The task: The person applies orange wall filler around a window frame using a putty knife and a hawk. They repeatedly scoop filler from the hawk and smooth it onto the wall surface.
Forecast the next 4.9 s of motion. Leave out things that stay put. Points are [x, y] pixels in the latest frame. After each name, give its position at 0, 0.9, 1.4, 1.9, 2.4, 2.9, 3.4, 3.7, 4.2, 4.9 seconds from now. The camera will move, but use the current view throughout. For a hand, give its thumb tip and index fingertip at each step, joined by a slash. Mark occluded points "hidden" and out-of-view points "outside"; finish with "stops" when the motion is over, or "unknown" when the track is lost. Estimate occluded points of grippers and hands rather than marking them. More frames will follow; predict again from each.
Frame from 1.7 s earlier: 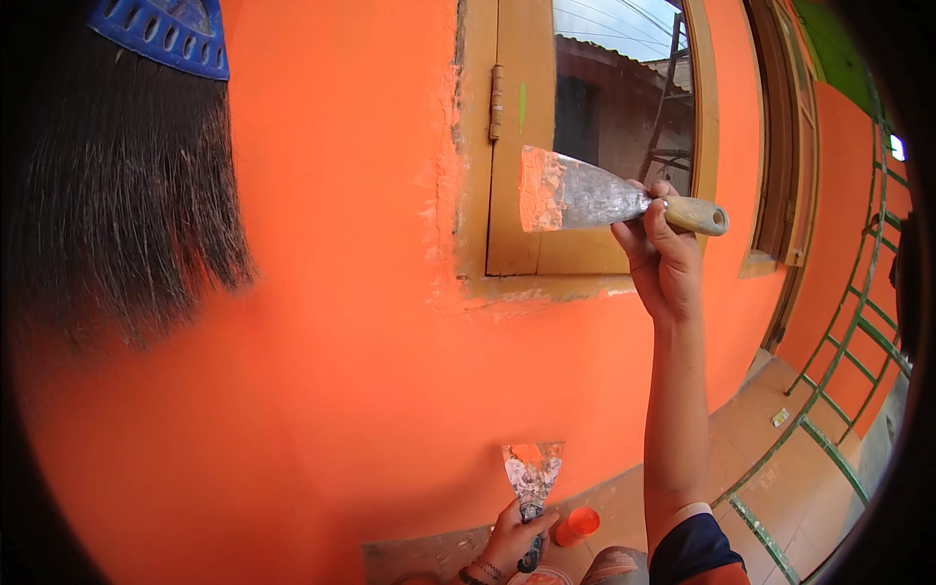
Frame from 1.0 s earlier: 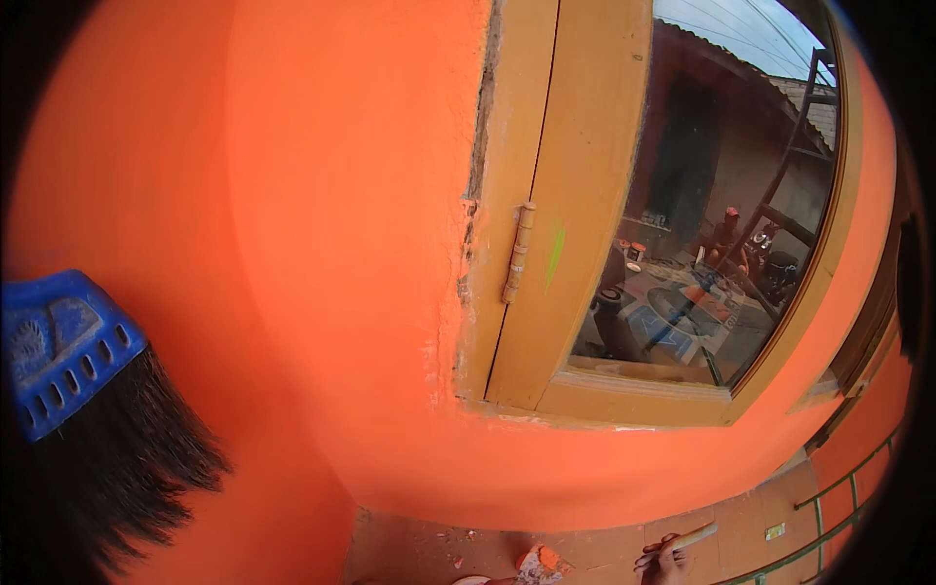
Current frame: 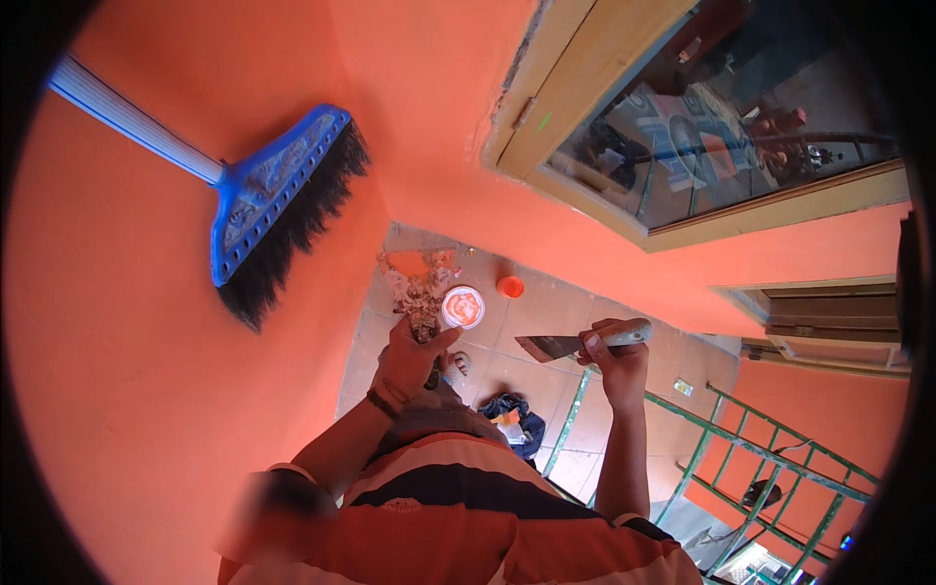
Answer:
putty knife with pale wooden handle: [576, 344] [584, 268] [480, 192] [426, 122] [438, 94] [437, 88] [432, 87] [445, 104] [451, 119] [545, 250]
wide crusted scraper with black handle: [423, 303] [416, 244] [385, 296] [359, 326] [362, 312] [361, 307] [363, 306] [364, 303] [368, 304] [401, 273]
left hand: [458, 330]/[441, 328] [450, 258]/[433, 264] [414, 320]/[400, 319] [380, 351]/[369, 342] [379, 331]/[365, 326] [376, 331]/[363, 325] [380, 330]/[370, 316] [377, 329]/[367, 320] [381, 330]/[369, 321] [407, 299]/[404, 289]
right hand: [591, 335]/[592, 332] [637, 284]/[621, 277] [457, 220]/[436, 221] [384, 109]/[366, 124] [403, 77]/[388, 90] [398, 69]/[384, 84] [386, 73]/[372, 95] [405, 94]/[387, 113] [412, 109]/[392, 128] [563, 262]/[528, 277]

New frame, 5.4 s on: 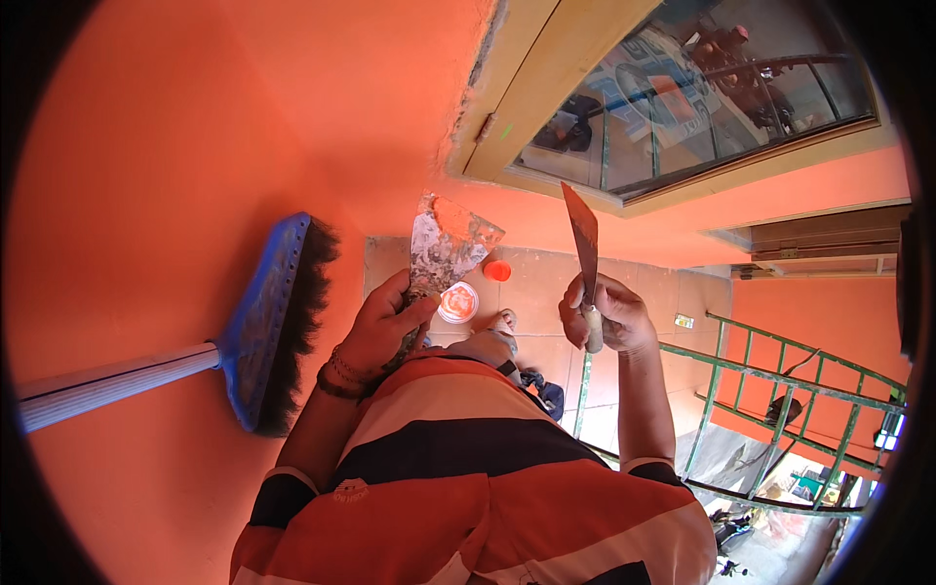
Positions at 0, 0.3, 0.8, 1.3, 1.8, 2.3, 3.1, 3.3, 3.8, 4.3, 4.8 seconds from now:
putty knife with pale wooden handle: [588, 266] [565, 296] [604, 274] [569, 273] [557, 259] [560, 234] [567, 242] [560, 237] [547, 226] [568, 222] [523, 220]
wide crusted scraper with black handle: [433, 273] [437, 277] [447, 271] [435, 268] [429, 272] [423, 284] [415, 283] [413, 285] [416, 279] [387, 253] [403, 268]
left hand: [434, 298]/[437, 289] [441, 303]/[440, 296] [445, 302]/[447, 293] [441, 300]/[440, 295] [429, 306]/[434, 295] [424, 322]/[432, 299] [417, 322]/[425, 297] [419, 324]/[424, 301] [425, 312]/[421, 300] [394, 286]/[398, 266] [413, 298]/[413, 276]
right hand: [606, 283]/[568, 301] [592, 301]/[572, 277] [633, 280]/[581, 268] [596, 296]/[579, 259] [580, 286]/[574, 252] [582, 262]/[575, 219] [603, 280]/[600, 232] [598, 274]/[588, 223] [587, 258]/[574, 212] [595, 250]/[583, 208] [564, 249]/[548, 210]

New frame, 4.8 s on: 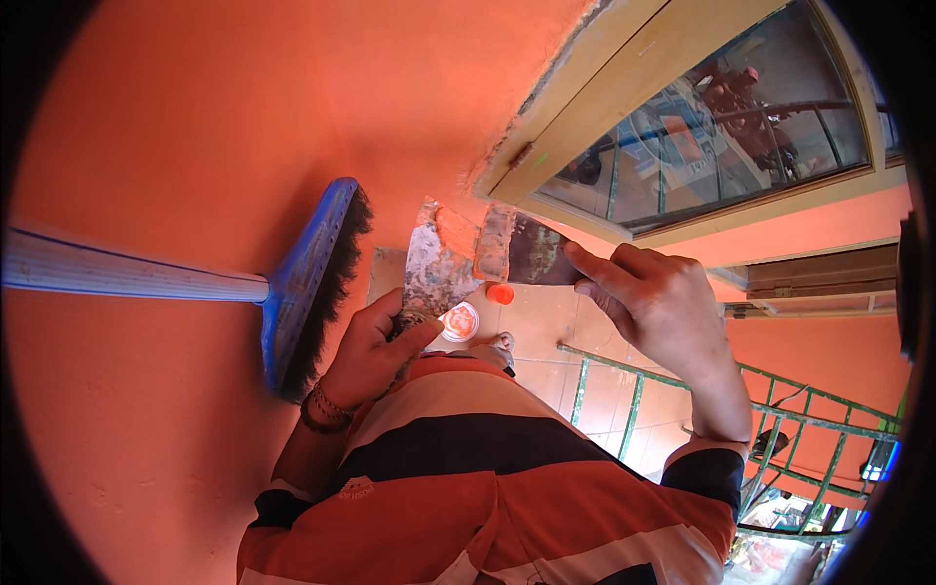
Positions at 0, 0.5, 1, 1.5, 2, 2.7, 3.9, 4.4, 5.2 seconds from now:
putty knife with pale wooden handle: [556, 259] [586, 270] [607, 252] [555, 319] [524, 318] [524, 314] [576, 157] [558, 131] [555, 127]
wide crusted scraper with black handle: [426, 294] [416, 304] [398, 298] [398, 300] [411, 288] [411, 282] [405, 312] [408, 323] [408, 309]
left hand: [434, 326]/[434, 303] [422, 340]/[425, 314] [400, 328]/[410, 316] [388, 318]/[410, 312] [414, 306]/[430, 293] [421, 298]/[427, 289] [414, 337]/[409, 340] [416, 342]/[413, 346] [419, 329]/[414, 332]
right hand: [593, 290]/[582, 251] [620, 306]/[612, 265] [630, 283]/[626, 250] [588, 336]/[561, 342] [546, 333]/[533, 353] [539, 341]/[518, 343] [596, 183]/[592, 155] [578, 158]/[572, 132] [586, 158]/[563, 130]

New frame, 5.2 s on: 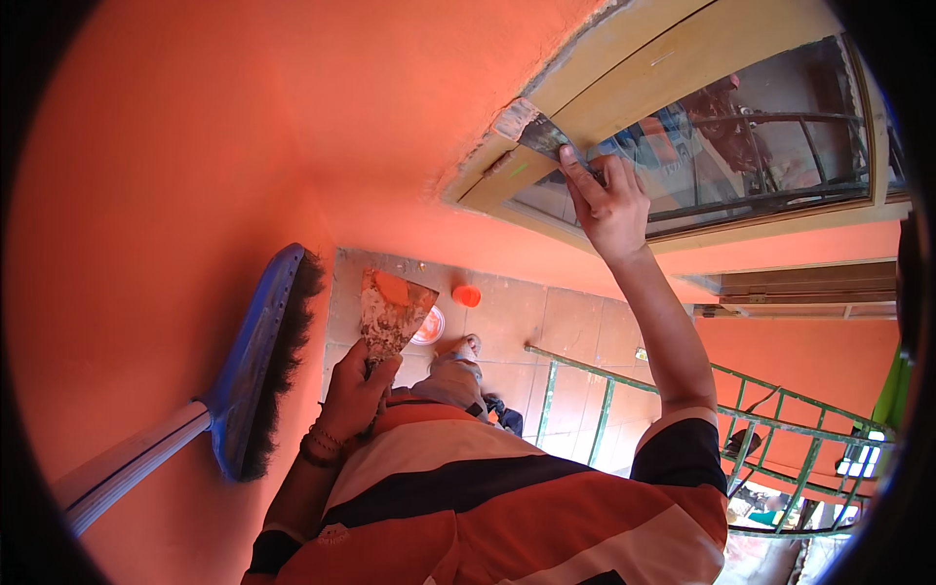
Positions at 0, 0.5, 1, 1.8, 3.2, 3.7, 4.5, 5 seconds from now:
putty knife with pale wooden handle: [551, 142] [567, 148] [583, 119] [611, 141] [534, 322] [494, 313] [573, 267] [541, 290]
wide crusted scraper with black handle: [383, 338] [385, 339] [386, 338] [389, 335] [408, 330] [411, 354] [427, 363] [413, 312]
left hand: [396, 360]/[390, 362] [396, 363]/[392, 360] [398, 360]/[393, 361] [401, 356]/[396, 355] [414, 361]/[414, 337] [411, 383]/[398, 358] [414, 401]/[417, 365] [406, 346]/[416, 327]
right hand: [581, 177]/[561, 147] [589, 185]/[583, 153] [605, 167]/[598, 130] [609, 185]/[624, 151] [550, 343]/[546, 315] [538, 326]/[512, 306] [592, 297]/[586, 262] [562, 306]/[536, 301]

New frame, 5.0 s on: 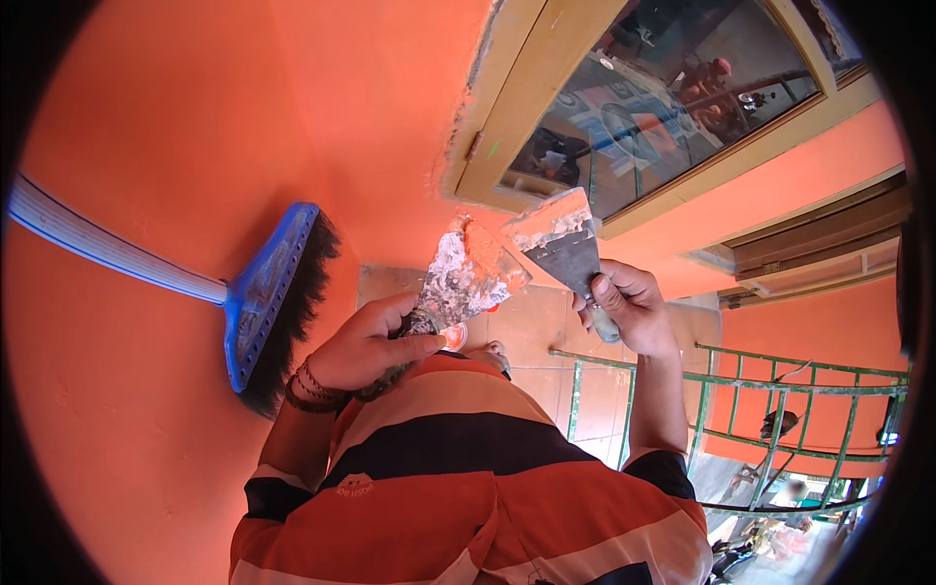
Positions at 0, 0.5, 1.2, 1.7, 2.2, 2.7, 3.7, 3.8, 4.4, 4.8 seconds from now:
putty knife with pale wooden handle: [576, 268] [576, 265] [606, 64] outside [591, 1] [624, 32] [556, 230] [557, 241] [559, 218] [629, 224]
wide crusted scraper with black handle: [439, 306] [428, 293] [433, 295] [419, 294] [419, 289] [406, 298] [437, 285] [431, 283] [428, 288] [416, 294]
left hand: [435, 343]/[444, 323] [435, 321]/[441, 307] [437, 331]/[439, 316] [427, 329]/[425, 310] [426, 322]/[426, 307] [416, 331]/[414, 314] [441, 328]/[448, 303] [437, 324]/[442, 298] [438, 328]/[442, 284] [434, 343]/[432, 308]
right hand: [600, 281]/[571, 281] [598, 282]/[564, 276] [613, 94]/[622, 58] [628, 34]/outside [640, 48]/[608, 1] [668, 92]/[644, 36] [573, 259]/[561, 219] [573, 266]/[567, 229] [596, 241]/[576, 210] [642, 247]/[624, 232]

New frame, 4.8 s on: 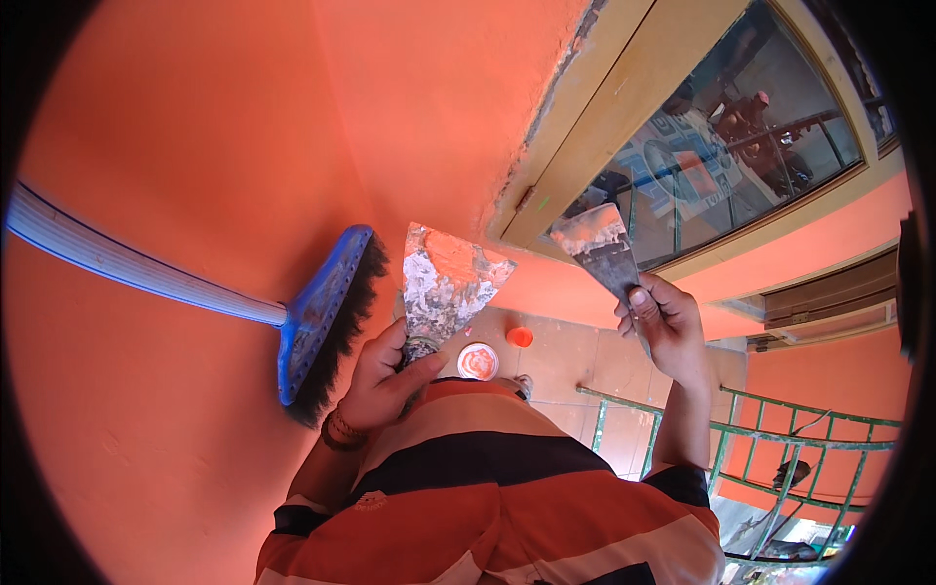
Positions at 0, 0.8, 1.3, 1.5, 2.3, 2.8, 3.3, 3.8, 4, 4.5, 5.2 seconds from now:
putty knife with pale wooden handle: [617, 273] [573, 321] [578, 318] [587, 312] [562, 299] [565, 307] [553, 298] [567, 300] [557, 304] [561, 312] [583, 298]
wide crusted scraper with black handle: [430, 320] [447, 322] [444, 329] [437, 317] [447, 330] [446, 324] [439, 319] [432, 331] [436, 338] [430, 346] [434, 334]
left hand: [439, 359]/[442, 333] [438, 345]/[435, 323] [418, 340]/[425, 314] [433, 338]/[432, 318] [458, 366]/[463, 337] [458, 355]/[466, 339] [452, 348]/[462, 333] [439, 365]/[449, 342] [444, 374]/[456, 352] [441, 378]/[449, 353] [436, 376]/[444, 351]
right hand: [626, 294]/[613, 280] [596, 329]/[582, 343] [601, 313]/[580, 319] [610, 314]/[590, 315] [609, 342]/[582, 294] [602, 348]/[579, 299] [596, 340]/[572, 299] [620, 343]/[588, 301] [607, 349]/[577, 304] [618, 356]/[580, 317] [632, 340]/[605, 305]

